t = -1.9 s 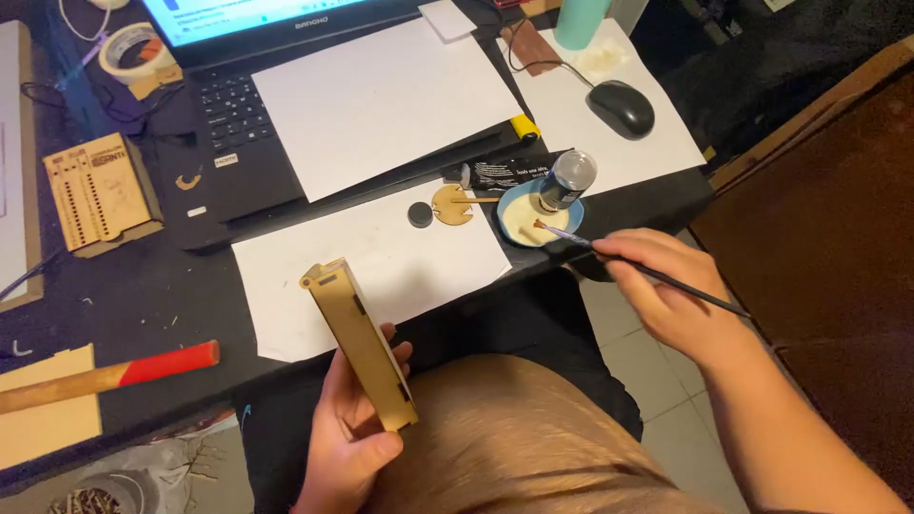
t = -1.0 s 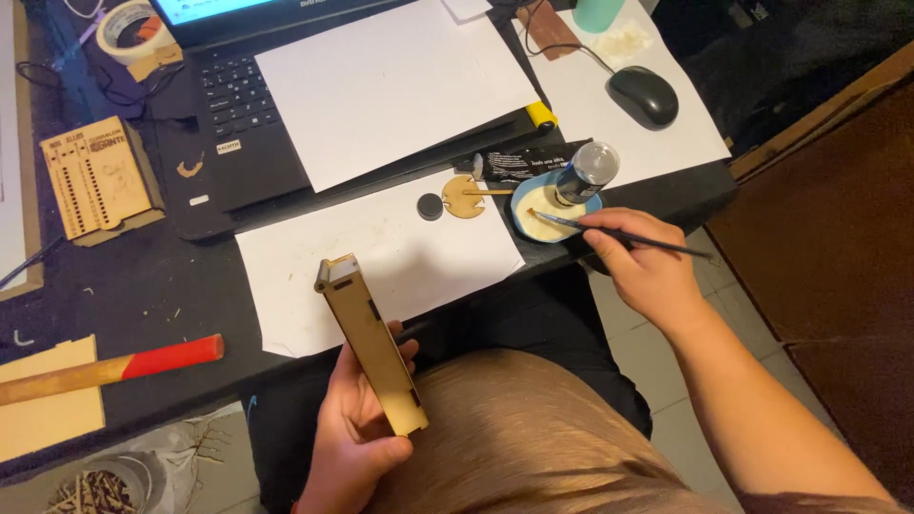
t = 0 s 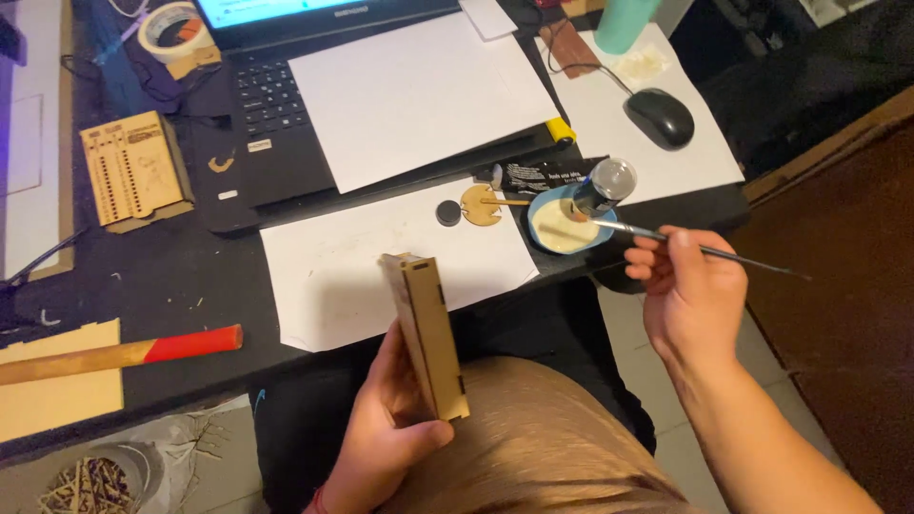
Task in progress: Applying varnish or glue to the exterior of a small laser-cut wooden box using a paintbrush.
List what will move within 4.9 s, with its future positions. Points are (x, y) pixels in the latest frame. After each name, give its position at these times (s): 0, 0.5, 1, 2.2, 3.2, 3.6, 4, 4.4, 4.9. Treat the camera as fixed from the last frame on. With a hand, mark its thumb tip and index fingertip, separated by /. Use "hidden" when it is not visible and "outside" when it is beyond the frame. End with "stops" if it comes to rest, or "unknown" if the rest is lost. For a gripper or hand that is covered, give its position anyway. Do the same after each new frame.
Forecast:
laser-cut wooden box with hinged lid: (426, 337) (439, 323) (418, 330) (426, 322) (429, 321) stops
black-handled paintbrush: (683, 244) (598, 304) (574, 380) (617, 435) (606, 461) (601, 450) (607, 445) (616, 434) (623, 411)
left hand: (449, 430)/(427, 306) (443, 426)/(437, 295) (417, 446)/(428, 294) (424, 447)/(429, 294) (435, 450)/(431, 295) (436, 444)/(430, 295) (436, 439)/(425, 291) (440, 443)/(429, 294) (436, 437)/(433, 297)
right hand: (678, 230)/(666, 235) (580, 299)/(577, 281) (544, 370)/(543, 359) (585, 446)/(561, 418) (573, 474)/(542, 447) (577, 469)/(554, 441) (589, 463)/(561, 438) (590, 455)/(570, 434) (625, 435)/(601, 411)

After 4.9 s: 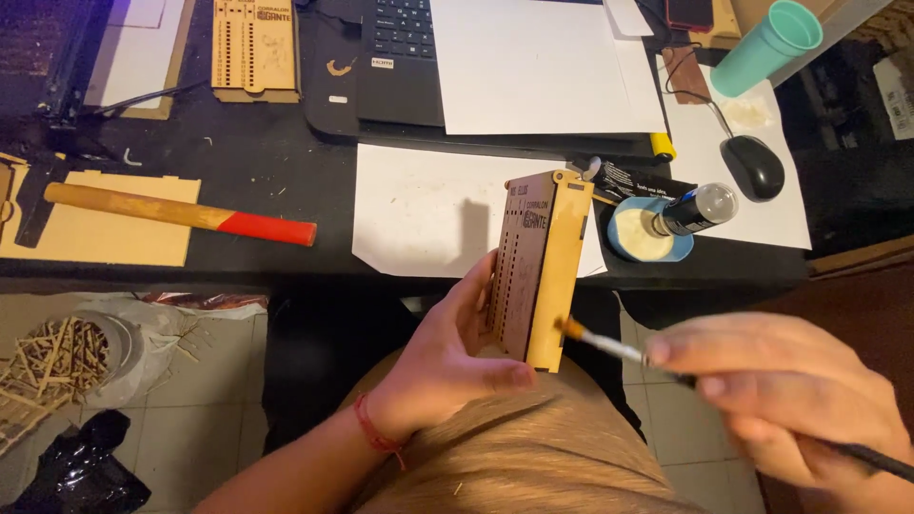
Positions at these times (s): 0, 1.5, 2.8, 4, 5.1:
laser-cut wooden box with hinged lid: (540, 268) (564, 310) (565, 320) (566, 318) (557, 310)
black-handled paintbrush: (735, 400) (816, 370) (849, 270) (840, 261) (793, 362)
left hand: (530, 375)/(529, 255) (544, 419)/(539, 275) (552, 423)/(538, 280) (551, 426)/(539, 278) (536, 407)/(531, 277)
right hand: (734, 421)/(706, 396) (761, 356)/(731, 335) (787, 257)/(761, 250) (812, 252)/(788, 242) (754, 354)/(739, 331)

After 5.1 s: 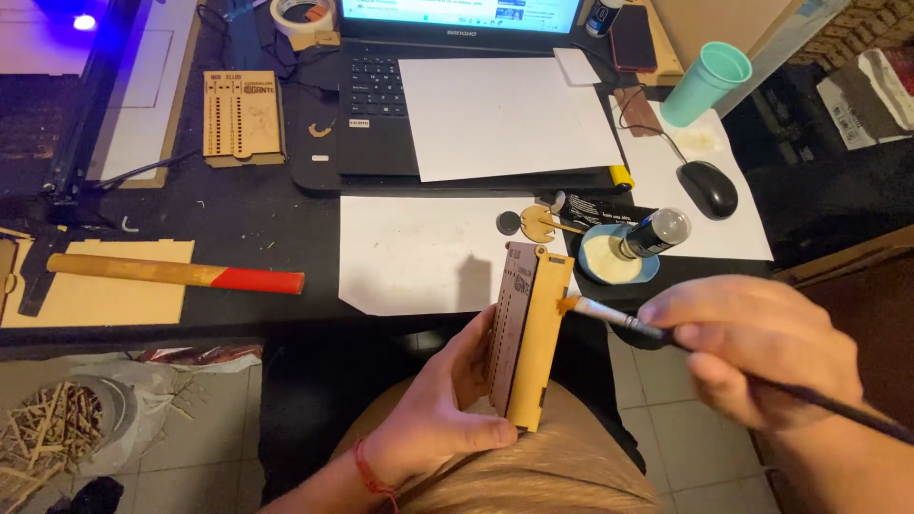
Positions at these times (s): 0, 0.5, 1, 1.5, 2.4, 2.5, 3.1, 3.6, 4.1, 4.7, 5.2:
laser-cut wooden box with hinged lid: (528, 336) (530, 332) (531, 331) (526, 328) (531, 327) (529, 323) (527, 321) (526, 321) (533, 336) (532, 341) (543, 349)
black-handled paintbrush: (731, 366) (728, 376) (707, 422) (691, 451) (695, 388) (679, 461) (686, 427) (669, 413) (675, 360) (761, 288) (757, 256)
left hand: (511, 428)/(506, 307) (512, 426)/(510, 304) (514, 427)/(528, 310) (514, 425)/(513, 307) (512, 419)/(512, 308) (511, 420)/(513, 306) (513, 416)/(509, 305) (513, 421)/(499, 304) (522, 432)/(524, 312) (518, 432)/(522, 312) (530, 442)/(534, 309)
right hand: (697, 361)/(685, 342) (711, 387)/(704, 358) (689, 426)/(685, 415) (685, 462)/(662, 441) (690, 387)/(677, 377) (662, 469)/(644, 446) (664, 432)/(649, 419) (644, 416)/(630, 397) (663, 361)/(648, 366) (730, 270)/(705, 275) (743, 228)/(708, 243)

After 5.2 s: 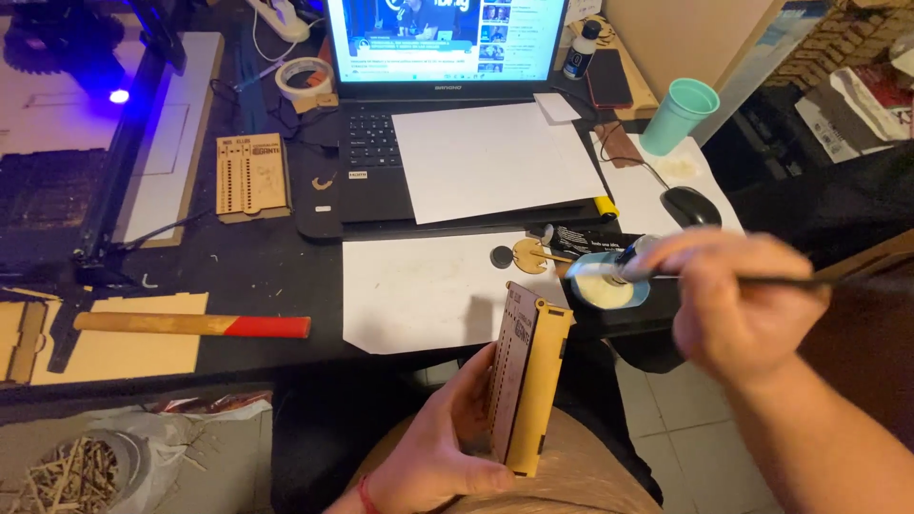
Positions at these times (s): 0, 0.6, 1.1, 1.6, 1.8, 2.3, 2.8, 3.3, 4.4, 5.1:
laser-cut wooden box with hinged lid: (530, 377) (491, 361) (483, 357) (466, 359) (460, 362) (457, 386) (460, 387) (460, 389) (517, 326) (515, 312)
black-handled paintbrush: (714, 278) (551, 389) (551, 379) (572, 387) (675, 376) (679, 343) (662, 316) (660, 313) (692, 418) (675, 397)
left hand: (517, 467)/(522, 339) (498, 491)/(477, 310) (476, 506)/(493, 354) (488, 387)/(484, 351) (471, 382)/(454, 343) (436, 397)/(439, 368) (455, 398)/(440, 374) (451, 396)/(441, 374) (492, 347)/(492, 330) (489, 330)/(490, 311)
right hand: (698, 254)/(671, 268) (505, 413)/(517, 376) (510, 399)/(510, 371) (521, 416)/(508, 397) (636, 440)/(616, 399) (654, 331)/(638, 315) (634, 306)/(629, 299) (636, 308)/(626, 303) (669, 416)/(677, 400) (636, 376)/(641, 370)

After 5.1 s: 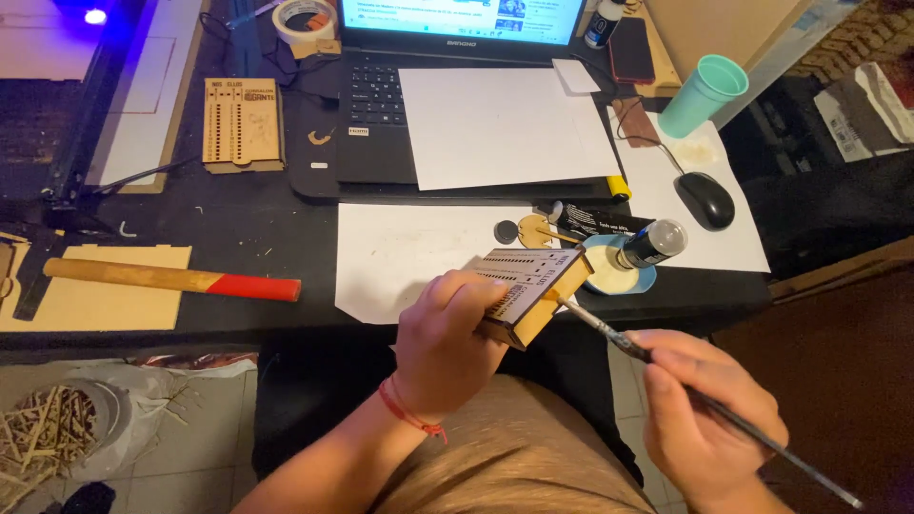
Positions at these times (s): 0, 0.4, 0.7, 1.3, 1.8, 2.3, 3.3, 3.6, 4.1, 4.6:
black-handled paintbrush: (693, 393) (703, 370) (712, 388) (670, 410) (680, 408) (640, 420) (670, 389) (696, 371) (641, 417) (644, 429)
left hand: (495, 308)/(500, 289) (484, 303)/(496, 287) (486, 303)/(495, 291) (507, 308)/(487, 297) (512, 311)/(484, 298) (520, 315)/(488, 296) (512, 311)/(488, 285) (512, 310)/(489, 287) (520, 312)/(484, 284) (495, 302)/(488, 291)
right hand: (652, 368)/(659, 362) (674, 350)/(677, 348) (667, 356)/(673, 353) (632, 381)/(635, 376) (648, 386)/(652, 381) (620, 420)/(657, 413) (633, 376)/(633, 366) (661, 368)/(658, 358) (633, 423)/(636, 411) (617, 416)/(618, 408)

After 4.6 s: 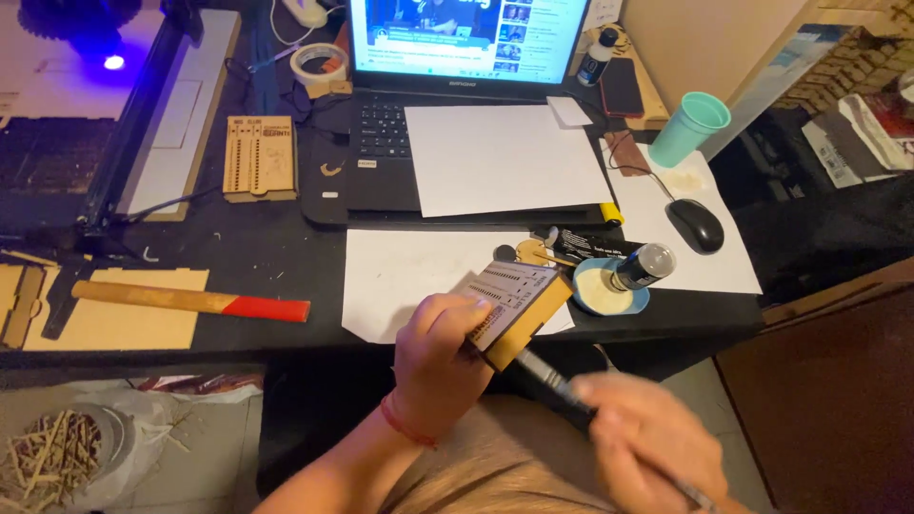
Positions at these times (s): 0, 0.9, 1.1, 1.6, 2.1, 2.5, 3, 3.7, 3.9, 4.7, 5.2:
laser-cut wooden box with hinged lid: (510, 308) (474, 321) (477, 348) (464, 359) (469, 356) (471, 350) (496, 354) (479, 369) (479, 373) (481, 386) (482, 388)
black-handled paintbrush: (628, 440) (747, 406) (732, 424) (689, 330) (669, 325) (690, 315) (699, 374) (621, 414) (592, 406) (632, 413) (677, 357)
left hand: (490, 322)/(483, 311) (468, 338)/(465, 295) (456, 336)/(477, 313) (445, 344)/(470, 315) (445, 352)/(468, 327) (450, 343)/(469, 326) (473, 338)/(500, 324) (446, 346)/(482, 331) (447, 351)/(484, 335) (452, 362)/(490, 343) (454, 364)/(492, 350)
right hand: (604, 429)/(604, 420) (728, 389)/(734, 385) (722, 424)/(732, 410) (660, 320)/(656, 309) (646, 317)/(642, 312) (686, 303)/(679, 310) (686, 381)/(694, 364) (633, 448)/(608, 414) (616, 448)/(585, 407) (603, 411)/(606, 420) (657, 362)/(655, 341)

